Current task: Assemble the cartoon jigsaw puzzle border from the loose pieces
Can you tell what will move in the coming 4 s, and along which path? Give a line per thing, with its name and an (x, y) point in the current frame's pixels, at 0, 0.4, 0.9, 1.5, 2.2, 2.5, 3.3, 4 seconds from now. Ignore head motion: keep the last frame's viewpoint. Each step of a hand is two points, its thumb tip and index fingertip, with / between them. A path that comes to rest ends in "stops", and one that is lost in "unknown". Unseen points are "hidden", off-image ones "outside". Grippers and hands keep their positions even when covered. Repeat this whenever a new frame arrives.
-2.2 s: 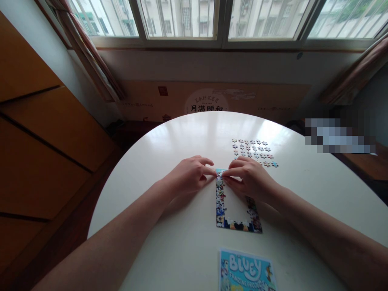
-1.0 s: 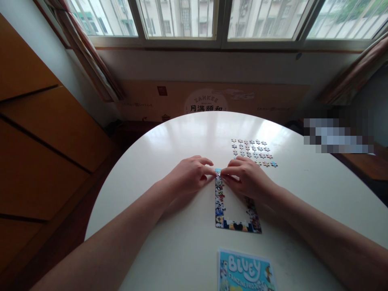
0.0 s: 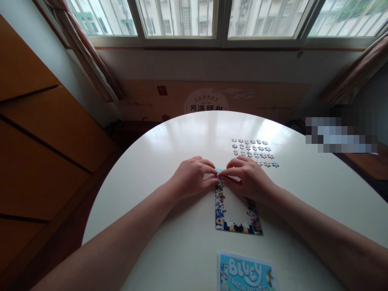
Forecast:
left hand: (218, 180)/(219, 177) (218, 181)/(219, 178) (218, 180)/(219, 180) (218, 178)/(223, 176) (218, 176)/(222, 177) (214, 172)/(217, 171) (214, 175)/(218, 177) (219, 176)/(224, 180)
right hand: (223, 178)/(219, 178) (222, 179)/(218, 180) (223, 178)/(217, 179) (232, 169)/(227, 170) (249, 154)/(243, 154) (253, 163)/(248, 163) (250, 171)/(243, 172) (250, 171)/(243, 172)

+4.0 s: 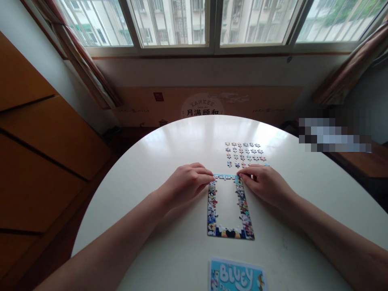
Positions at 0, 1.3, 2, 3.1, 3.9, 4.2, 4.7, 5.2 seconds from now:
left hand: (211, 182)/(217, 185) (204, 184)/(213, 181) (207, 189)/(205, 185) (205, 183)/(202, 182) (202, 161)/(192, 171) (203, 157)/(194, 168) (198, 156)/(190, 168) (199, 159)/(190, 170)
right hand: (243, 175)/(236, 176) (244, 175)/(238, 176) (244, 175)/(238, 176) (244, 174)/(239, 177) (245, 169)/(247, 175) (253, 165)/(253, 183) (263, 167)/(261, 184) (263, 164)/(257, 180)

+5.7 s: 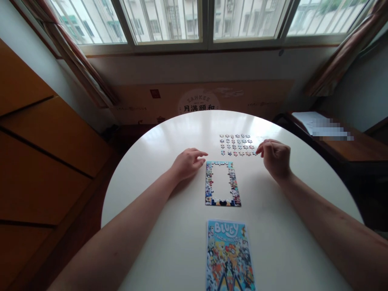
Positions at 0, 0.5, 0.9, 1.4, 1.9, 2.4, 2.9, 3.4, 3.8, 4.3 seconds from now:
left hand: (203, 159)/(207, 156) (204, 161)/(208, 161) (204, 162)/(208, 161) (197, 149)/(197, 153) (186, 141)/(185, 153) (187, 143)/(186, 152) (191, 147)/(185, 154) (188, 147)/(183, 153) stops
right hand: (266, 145)/(257, 156) (236, 161)/(230, 162) (235, 162)/(230, 163) (253, 144)/(250, 144) (277, 133)/(266, 149) (270, 137)/(267, 149) unknown

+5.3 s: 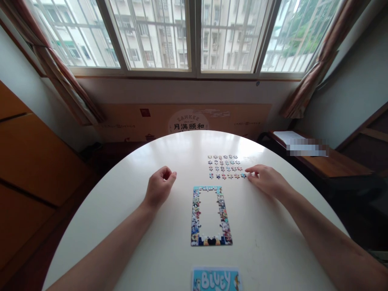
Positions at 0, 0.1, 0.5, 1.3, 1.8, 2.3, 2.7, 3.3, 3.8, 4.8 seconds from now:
small blue jigsaw piece: (243, 175) (243, 175) (243, 175) (243, 175) (243, 175) (243, 175) (243, 175) (243, 175) (244, 175) (251, 172)
right hand: (250, 175)/(245, 173) (248, 175)/(244, 172) (246, 177)/(242, 174) (246, 176)/(244, 176) (250, 176)/(248, 174) (250, 176)/(248, 174) (248, 176)/(246, 175) (248, 175)/(245, 176) (248, 176)/(245, 175) (251, 176)/(254, 174)

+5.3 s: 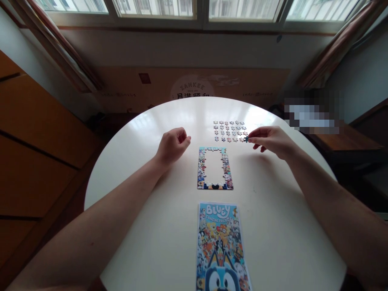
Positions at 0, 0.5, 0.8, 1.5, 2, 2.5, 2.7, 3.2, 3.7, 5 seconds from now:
small blue jigsaw piece: (247, 139) (225, 151) (221, 153) (220, 152) (213, 148) (211, 149) (212, 150) (213, 151) (216, 153) (249, 140)
left hand: (189, 138)/(184, 143) (216, 157)/(214, 154) (220, 159)/(219, 154) (218, 157)/(218, 153) (210, 151)/(211, 148) (209, 151)/(211, 148) (209, 152)/(212, 149) (211, 152)/(213, 149) (214, 156)/(216, 152) (190, 137)/(193, 136)
right hand: (247, 141)/(248, 139) (227, 153)/(227, 151) (223, 155)/(223, 153) (224, 153)/(222, 151) (242, 132)/(239, 130) (229, 147)/(225, 146) (227, 146)/(222, 147) (224, 149)/(221, 147) (220, 156)/(216, 158) (253, 141)/(252, 141)

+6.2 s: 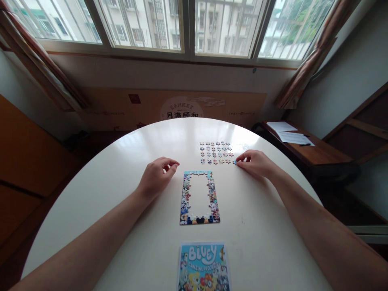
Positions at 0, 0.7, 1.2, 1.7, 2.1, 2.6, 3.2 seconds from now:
right hand: (237, 163)/(236, 162) (237, 162)/(234, 161) (238, 157)/(236, 158) (233, 145)/(230, 143) (230, 145)/(228, 143) stops

